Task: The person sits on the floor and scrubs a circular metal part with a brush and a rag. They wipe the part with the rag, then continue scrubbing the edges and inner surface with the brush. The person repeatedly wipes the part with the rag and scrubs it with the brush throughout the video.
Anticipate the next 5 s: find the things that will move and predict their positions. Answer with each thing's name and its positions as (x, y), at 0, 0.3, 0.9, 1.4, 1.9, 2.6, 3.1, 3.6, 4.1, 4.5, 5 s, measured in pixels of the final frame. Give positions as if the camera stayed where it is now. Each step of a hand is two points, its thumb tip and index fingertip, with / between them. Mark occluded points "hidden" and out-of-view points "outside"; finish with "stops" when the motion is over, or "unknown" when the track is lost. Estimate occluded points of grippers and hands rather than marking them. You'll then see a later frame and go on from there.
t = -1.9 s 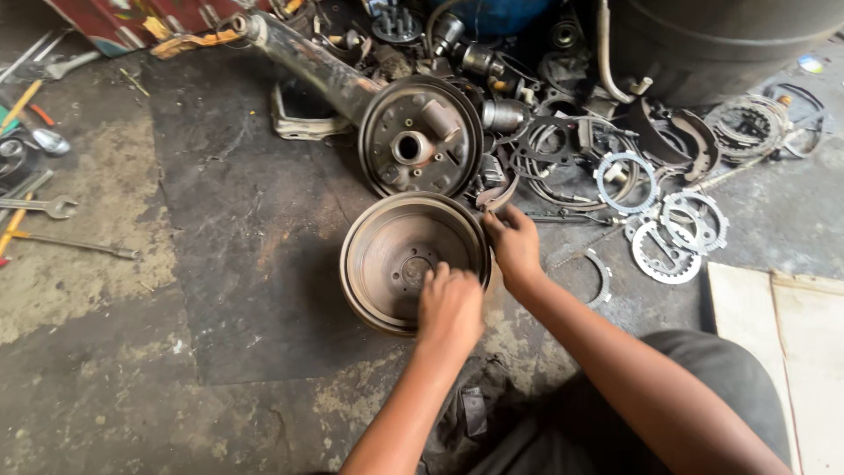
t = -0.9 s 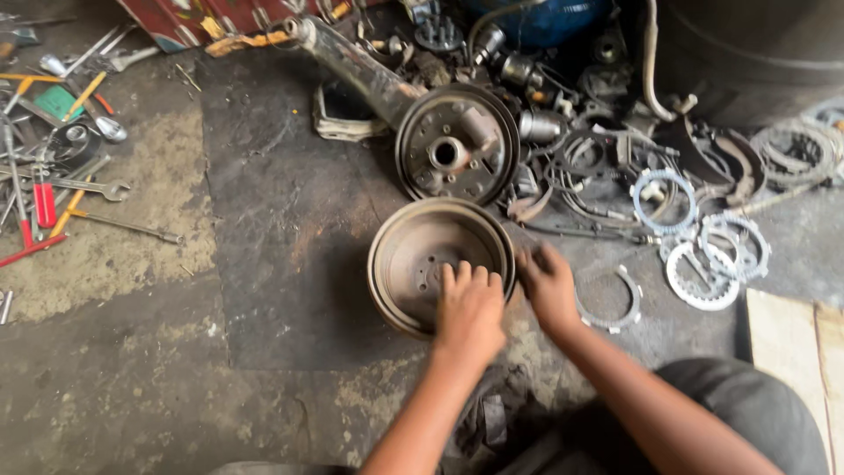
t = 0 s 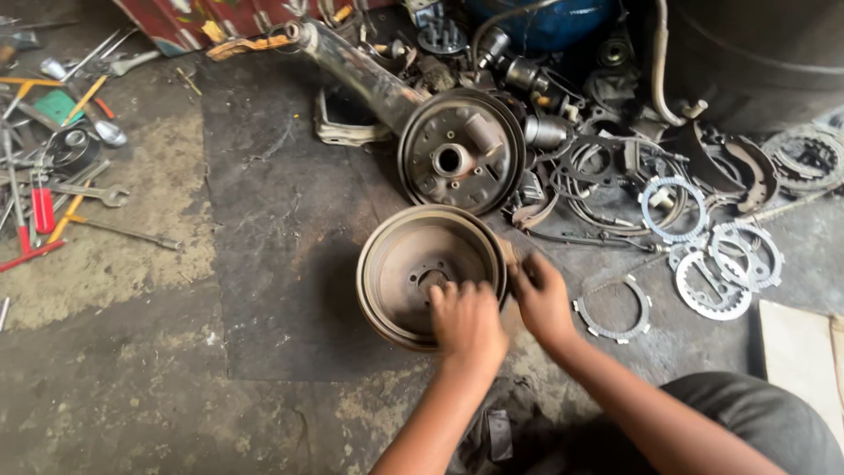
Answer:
round metal brake drum: (431, 277) (434, 269) (444, 259) (438, 265) (442, 265) (432, 273) (442, 270) (444, 270) (452, 254) (451, 255) (448, 266)
small brown abrasive scrubbing piece: (524, 267) (522, 234) (531, 233) (522, 233) (527, 233) (526, 269) (532, 237) (533, 244) (541, 246) (542, 231) (538, 259)
left hand: (487, 316)/(483, 299) (492, 308)/(486, 290) (485, 312)/(489, 297) (484, 318)/(486, 301) (491, 312)/(492, 292) (495, 293)/(490, 283) (506, 316)/(496, 296) (495, 316)/(494, 294) (496, 305)/(495, 284) (496, 310)/(497, 295) (501, 316)/(493, 283)
right hand: (509, 265)/(517, 279) (511, 233)/(517, 244) (521, 229)/(520, 233) (515, 230)/(515, 241) (519, 231)/(520, 239) (512, 261)/(521, 274) (518, 234)/(524, 244) (521, 239)/(523, 248) (529, 241)/(536, 254) (526, 231)/(535, 243) (526, 251)/(530, 261)

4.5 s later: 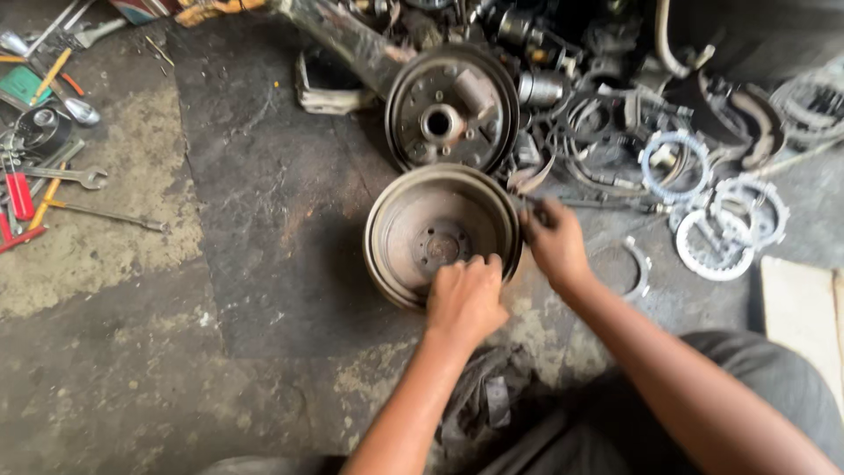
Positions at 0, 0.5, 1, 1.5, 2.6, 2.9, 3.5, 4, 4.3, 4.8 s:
round metal brake drum: (442, 237) (440, 249) (421, 252) (428, 264) (438, 256) (433, 258) (443, 205) (441, 235) (438, 243) (433, 245)
small brown abrasive scrubbing piece: (535, 211) (531, 241) (514, 256) (517, 273) (529, 269) stops
left hand: (488, 293)/(489, 278) (494, 300)/(486, 266) (474, 295)/(470, 268) (487, 290)/(482, 279) (359, 224)/(345, 245) (343, 221)/(353, 244) (314, 194)/(360, 194) (341, 192)/(358, 224) (359, 193)/(375, 214) (391, 207)/(401, 199)
right hand: (520, 211)/(528, 224) (519, 233)/(524, 242) (501, 246)/(507, 260) (510, 268)/(520, 281) (539, 220)/(555, 235) (515, 197)/(492, 222) (528, 189)/(516, 166) (509, 220)/(495, 198) (503, 222)/(489, 206) (502, 230)/(486, 212)

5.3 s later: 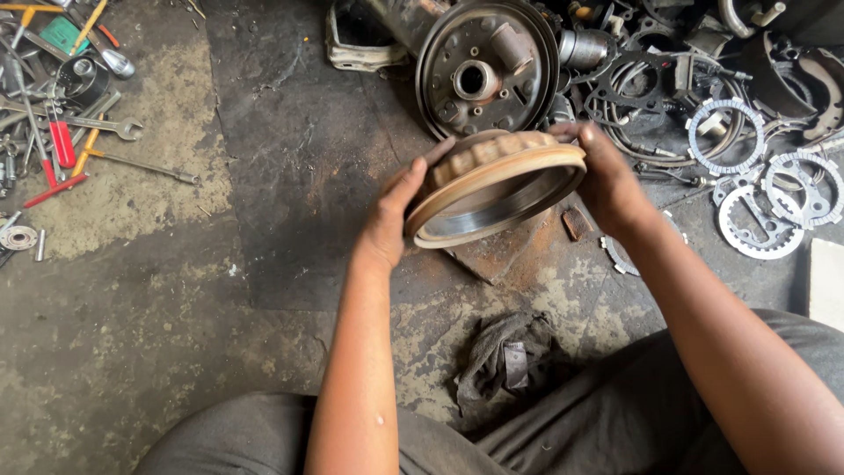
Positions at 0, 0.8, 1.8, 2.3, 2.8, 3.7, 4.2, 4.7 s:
round metal brake drum: (493, 189) (491, 213) (481, 211) (474, 212) (482, 215) (521, 171) (522, 201) (451, 265)
dirty grey rag: (506, 362) (506, 362) (506, 362) (506, 362) (506, 362) (506, 362) (554, 420) (530, 458)
left hand: (417, 161)/(447, 147) (407, 170)/(415, 188) (429, 197)/(394, 187) (423, 204)/(390, 198) (425, 199)/(398, 193) (554, 186)/(496, 147) (565, 214)/(542, 208) (496, 339)/(494, 308)
right hand: (588, 126)/(543, 148) (550, 164)/(547, 177) (551, 159)/(555, 174) (544, 163)/(546, 184) (550, 165)/(559, 183) (577, 267)/(579, 257) (554, 328)/(542, 308) (555, 299)/(536, 272)

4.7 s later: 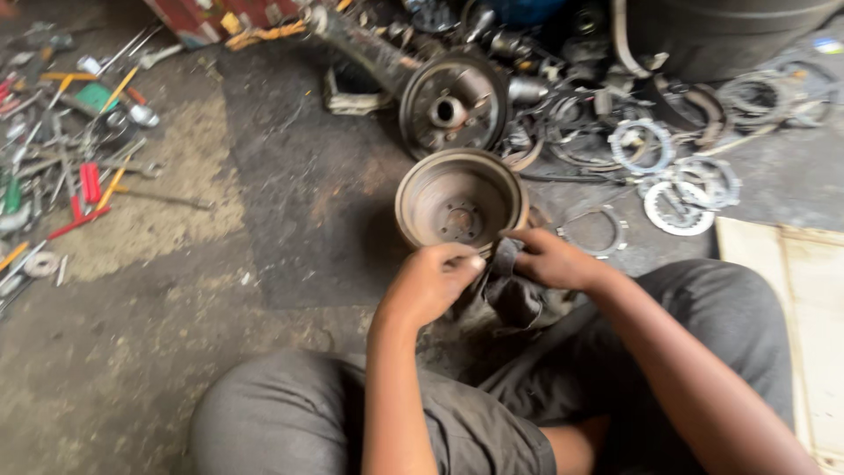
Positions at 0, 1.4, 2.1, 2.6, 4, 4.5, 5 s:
round metal brake drum: (460, 202) (460, 202) (460, 202) (460, 202) (460, 208) (450, 197) (440, 208)
dirty grey rag: (508, 290) (446, 249) (513, 239) (546, 181) (525, 200) (514, 221) (516, 237)
left hand: (477, 265)/(472, 254) (445, 200)/(451, 202) (491, 198)/(489, 171) (533, 192)/(528, 196) (417, 182)/(405, 186) (404, 213)/(394, 225) (460, 246)/(426, 278)
right hand: (513, 258)/(498, 243) (494, 276)/(494, 230) (570, 172)/(525, 193) (548, 178)/(543, 168) (533, 223)/(537, 216) (537, 234)/(540, 233) (527, 258)/(529, 254)

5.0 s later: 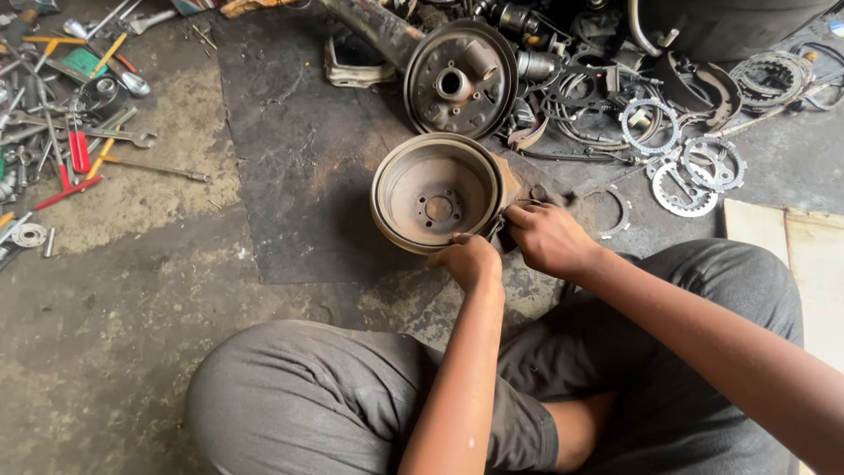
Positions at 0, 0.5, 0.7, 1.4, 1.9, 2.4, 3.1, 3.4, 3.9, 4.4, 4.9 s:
round metal brake drum: (438, 193) (438, 195) (441, 194) (459, 196) (460, 186) (454, 188) (460, 195) (468, 185) (462, 177) (466, 184) (463, 190)
dirty grey rag: (517, 218) (512, 233) (513, 232) (520, 219) (517, 226) (525, 226) (521, 230) (528, 226) (523, 236) (558, 251) (522, 278)
left hand: (457, 232)/(422, 264) (471, 221)/(473, 240) (376, 182)/(368, 197) (399, 196)/(395, 200) (430, 217)/(399, 240) (467, 234)/(462, 259) (418, 184)/(415, 179) (414, 183)/(399, 194) (466, 216)/(423, 238) (423, 187)/(402, 199) (392, 176)/(377, 186)
right hand: (524, 243)/(526, 239) (515, 248)/(523, 241) (522, 245)/(527, 242) (537, 224)/(541, 222) (536, 235)/(537, 230) (525, 247)/(525, 238) (535, 241)/(541, 241) (538, 226)/(543, 225) (505, 271)/(503, 262) (584, 181)/(556, 202) (491, 314)/(498, 302)

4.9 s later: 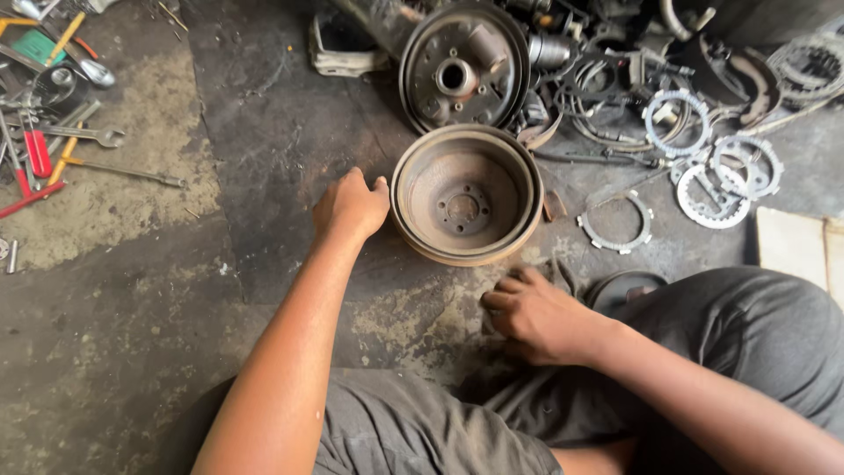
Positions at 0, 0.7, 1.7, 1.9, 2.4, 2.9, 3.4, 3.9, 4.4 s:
round metal brake drum: (466, 194) (450, 197) (456, 188) (455, 191) (456, 191) (454, 190) (455, 190) (463, 175) (474, 174)
dirty grey rag: (534, 310) (510, 314) stops
small brown abrasive scrubbing piece: (554, 206) (554, 206) (560, 149) (570, 146) (534, 166) (523, 165) (540, 161) (536, 154) (532, 115)
left hand: (381, 177)/(363, 187) (397, 197)/(372, 202) (402, 196)/(386, 206) (403, 199)/(385, 206) (400, 198)/(369, 175) (399, 198)/(377, 189) (401, 203)/(389, 201) (411, 180)/(399, 167) (512, 158)/(464, 112)
right hand: (496, 351)/(504, 334) (541, 271)/(545, 249) (552, 149)/(552, 138) (560, 143)/(559, 133) (525, 165)/(523, 155) (520, 176)/(513, 167) (539, 154)/(533, 160) (541, 140)/(533, 148) (527, 113)/(515, 116)

